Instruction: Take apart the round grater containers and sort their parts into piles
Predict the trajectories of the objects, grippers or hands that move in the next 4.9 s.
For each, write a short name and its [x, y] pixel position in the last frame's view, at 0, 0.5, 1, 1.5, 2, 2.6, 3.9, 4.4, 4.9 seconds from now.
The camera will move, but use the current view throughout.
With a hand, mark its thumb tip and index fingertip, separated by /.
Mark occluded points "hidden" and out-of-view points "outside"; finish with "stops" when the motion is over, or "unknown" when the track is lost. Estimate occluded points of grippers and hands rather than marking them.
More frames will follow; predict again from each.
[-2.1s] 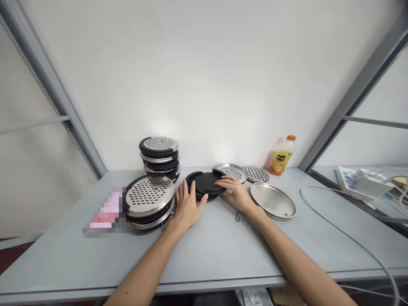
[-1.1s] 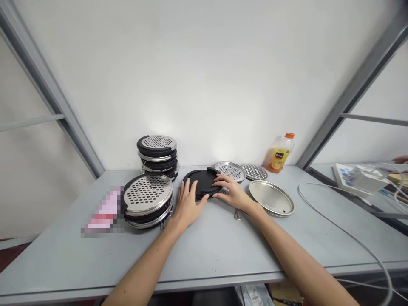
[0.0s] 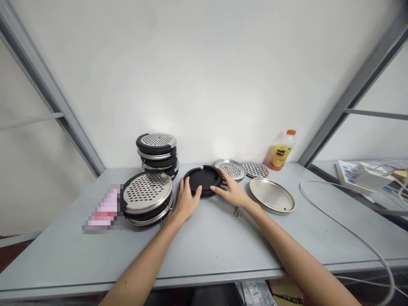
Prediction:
black round plastic base: [204, 178] [204, 178] [203, 179] [204, 178] [199, 178] [201, 174] [204, 168] stops
black round plastic base: [204, 193] [204, 193] [205, 193] [203, 192] [201, 192] [201, 188] [203, 180] stops
left hand: [199, 187]/[188, 177] [199, 188]/[191, 178] [201, 190]/[191, 178] [204, 196]/[192, 178] [202, 196]/[192, 180] [201, 191]/[191, 177] [205, 199]/[204, 188] [205, 201]/[206, 194] [210, 203]/[214, 199]
right hand: [212, 188]/[215, 169] [211, 192]/[213, 179] [212, 193]/[213, 170] [211, 194]/[218, 165] [211, 190]/[215, 167] [215, 187]/[215, 176] [232, 177]/[226, 173] [229, 188]/[225, 189] [217, 192]/[211, 192]

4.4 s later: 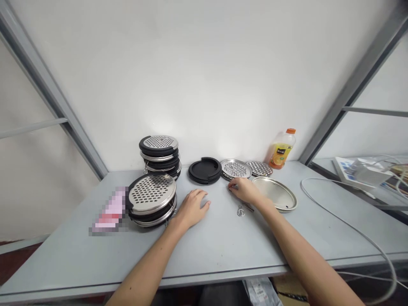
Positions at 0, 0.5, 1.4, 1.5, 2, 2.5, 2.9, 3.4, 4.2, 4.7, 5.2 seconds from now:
round perforated steel grater tin: [152, 192] [152, 192] [153, 189] [153, 187] [167, 180] [208, 182] [210, 189] [212, 193] [216, 182] [218, 191] [219, 192]
black round plastic base: [147, 206] [147, 206] [145, 194] [146, 192] [158, 181] [199, 187] [202, 193] [207, 200] [214, 191] [207, 195] [206, 194]
small metal hook clip: hidden hidden hidden hidden hidden [216, 203] [220, 204] [216, 211] [237, 202] [234, 200] [230, 203]
left hand: [209, 201]/[210, 194] [214, 202]/[218, 199] [169, 199]/[171, 181] [169, 196]/[170, 179] [178, 196]/[185, 181] [215, 200]/[221, 183] [216, 203]/[219, 188] [211, 207]/[210, 186] [205, 199]/[202, 183] [204, 200]/[206, 190] [203, 200]/[208, 188]
right hand: [232, 188]/[228, 188] [220, 192]/[214, 192] [219, 194]/[215, 193] [219, 194]/[215, 193] [220, 192]/[216, 190] [232, 178]/[223, 169] [224, 197]/[217, 178] [224, 198]/[217, 186] [233, 179]/[226, 177] [243, 173]/[230, 171] [223, 198]/[216, 190]

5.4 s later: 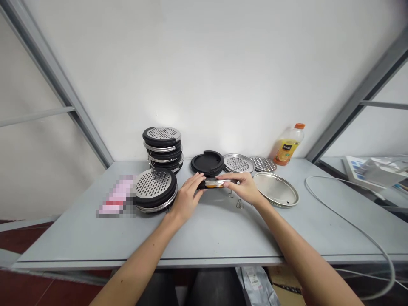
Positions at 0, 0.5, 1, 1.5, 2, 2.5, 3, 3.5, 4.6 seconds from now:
round perforated steel grater tin: [218, 182] [241, 171] [228, 174] [207, 190] [207, 194] [206, 179] stops
black round plastic base: [205, 184] [214, 185] [194, 169] [195, 169] [201, 176] [205, 175] [208, 179] [212, 186] [211, 202]
small metal hook clip: [231, 194] [237, 189] [213, 158] [212, 160] [222, 173] [221, 170] [225, 168] [231, 169] [217, 181]
left hand: [204, 189]/[207, 177] [203, 186]/[203, 175] [181, 181]/[176, 171] [184, 180]/[179, 170] [195, 182]/[192, 173] [196, 184]/[195, 174] [201, 186]/[199, 177] [199, 183]/[198, 175] [205, 191]/[204, 181]
right hand: [222, 183]/[218, 178] [260, 155]/[248, 159] [242, 163]/[239, 169] [209, 209]/[207, 197] [211, 207]/[208, 203] [225, 174]/[221, 172] [226, 173]/[224, 172] [234, 169]/[230, 169] [219, 180]/[213, 178]

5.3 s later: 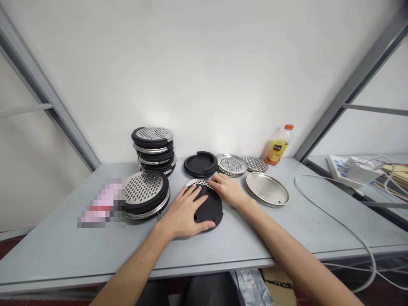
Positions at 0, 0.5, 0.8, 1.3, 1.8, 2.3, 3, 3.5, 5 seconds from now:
left hand: [213, 225]/[210, 196] [204, 203]/[204, 189] [203, 194]/[202, 185] [197, 189]/[197, 186] [196, 190]/[198, 188] [191, 189]/[199, 185] [190, 190]/[197, 186] [189, 189]/[196, 186] [197, 190]/[196, 176]

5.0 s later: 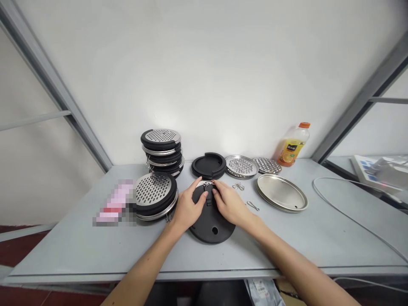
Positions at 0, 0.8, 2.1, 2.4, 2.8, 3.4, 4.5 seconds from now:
right hand: [215, 189]/[209, 184] [213, 191]/[210, 179] [212, 194]/[206, 180] [212, 193]/[205, 179] [212, 190]/[203, 180] [219, 179]/[213, 180] [227, 184]/[221, 192]

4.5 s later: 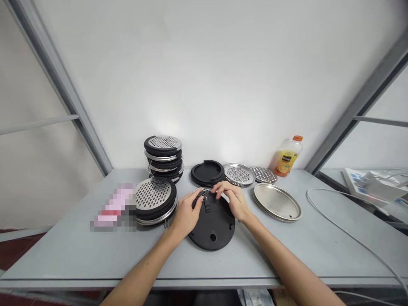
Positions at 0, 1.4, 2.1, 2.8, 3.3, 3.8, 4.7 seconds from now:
small metal hook clip: [206, 194] [210, 187] [208, 188] [208, 188] [208, 186] [219, 187] [235, 189]
left hand: [202, 197]/[205, 189] [207, 188]/[211, 186] stops
right hand: [225, 191]/[219, 199] [226, 178]/[226, 186] [217, 184]/[214, 190] [211, 186]/[209, 187] [210, 184]/[208, 186] [224, 172]/[222, 173] [234, 185]/[235, 189]

